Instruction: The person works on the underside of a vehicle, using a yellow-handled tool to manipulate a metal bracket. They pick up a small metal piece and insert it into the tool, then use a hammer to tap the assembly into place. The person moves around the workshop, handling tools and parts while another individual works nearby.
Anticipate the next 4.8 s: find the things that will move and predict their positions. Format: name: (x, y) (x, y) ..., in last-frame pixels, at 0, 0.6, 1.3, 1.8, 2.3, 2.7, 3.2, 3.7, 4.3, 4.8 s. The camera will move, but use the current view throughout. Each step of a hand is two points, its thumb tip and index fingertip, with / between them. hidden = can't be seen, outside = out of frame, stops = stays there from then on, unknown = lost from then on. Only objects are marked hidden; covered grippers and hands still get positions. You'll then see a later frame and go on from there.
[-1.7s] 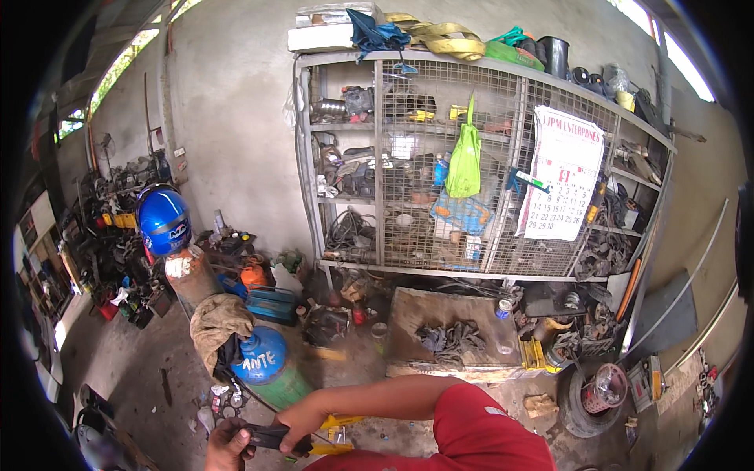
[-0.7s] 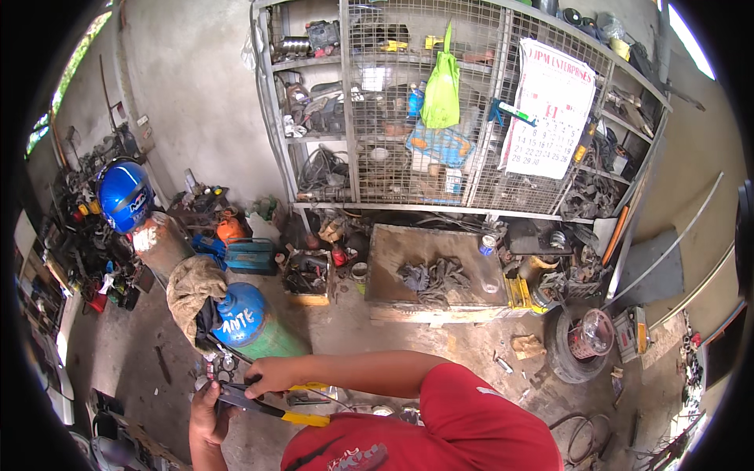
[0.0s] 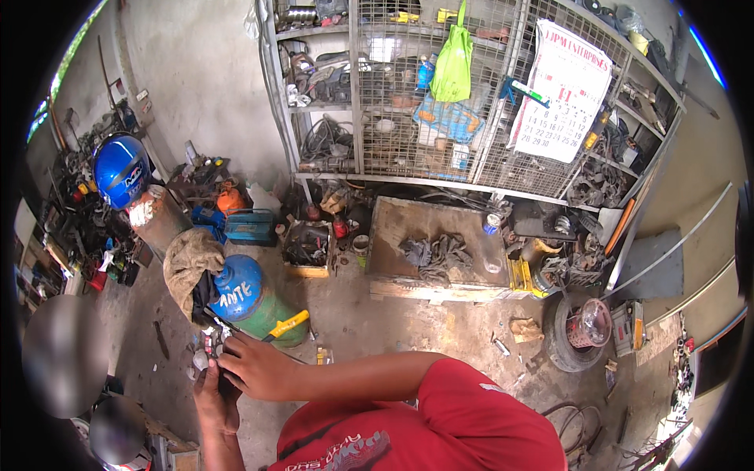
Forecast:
black crimping tool with yellow handles: (239, 357) (241, 371) (230, 384) (232, 391) (240, 394) (247, 394) (253, 388) (282, 392) (364, 441) outside
left hand: (209, 359)/(222, 357) (219, 378)/(203, 353) (234, 372)/(210, 359) (237, 379)/(212, 371) (245, 385)/(216, 374) (252, 383)/(222, 370) (260, 381)/(233, 369) (291, 384)/(266, 366) (380, 451)/(379, 428) outside
right hand: (230, 376)/(228, 363) (219, 342)/(220, 335) (221, 353)/(225, 353) (222, 363)/(226, 367) (233, 369)/(236, 371) (240, 367)/(247, 371) (252, 359)/(254, 363) (286, 365)/(288, 368) (391, 434)/(388, 421) outside

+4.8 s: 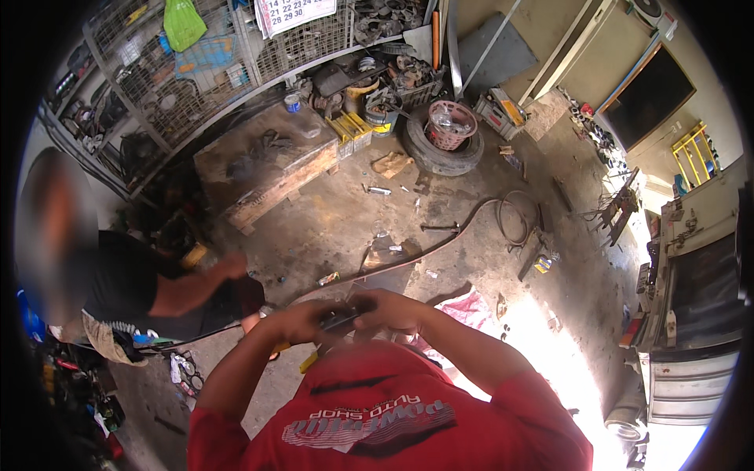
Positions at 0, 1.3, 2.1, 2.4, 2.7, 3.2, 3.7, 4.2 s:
black crimping tool with yellow handles: (330, 330) (426, 285) (436, 268) (438, 270) (437, 273) (439, 285) stops
left hand: (347, 347)/(347, 317) (434, 286)/(425, 269) (454, 270)/(435, 258) (453, 272)/(433, 262) stops
right hand: (355, 323)/(345, 309) (448, 262)/(433, 268) (451, 243)/(439, 250) (456, 243)/(443, 252) (454, 244)/(442, 254) (462, 243)/(447, 252) (453, 251)/(439, 248) (457, 252)/(444, 243)

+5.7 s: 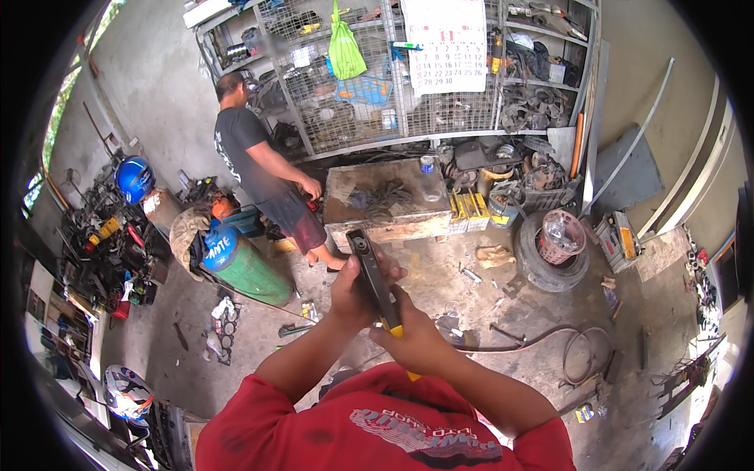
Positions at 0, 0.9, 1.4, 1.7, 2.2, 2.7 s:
black crimping tool with yellow handles: (382, 297) (406, 268) (385, 218) (352, 194) (335, 190) (342, 204)
left hand: (346, 255)/(378, 257) (407, 248)/(407, 224) (389, 194)/(385, 166) (351, 169)/(354, 144) (333, 159)/(342, 138) (328, 134)/(366, 143)
right hand: (373, 332)/(395, 288) (396, 325)/(417, 260) (375, 313)/(413, 229) (340, 287)/(374, 216) (322, 275)/(352, 215) (329, 290)/(347, 237)

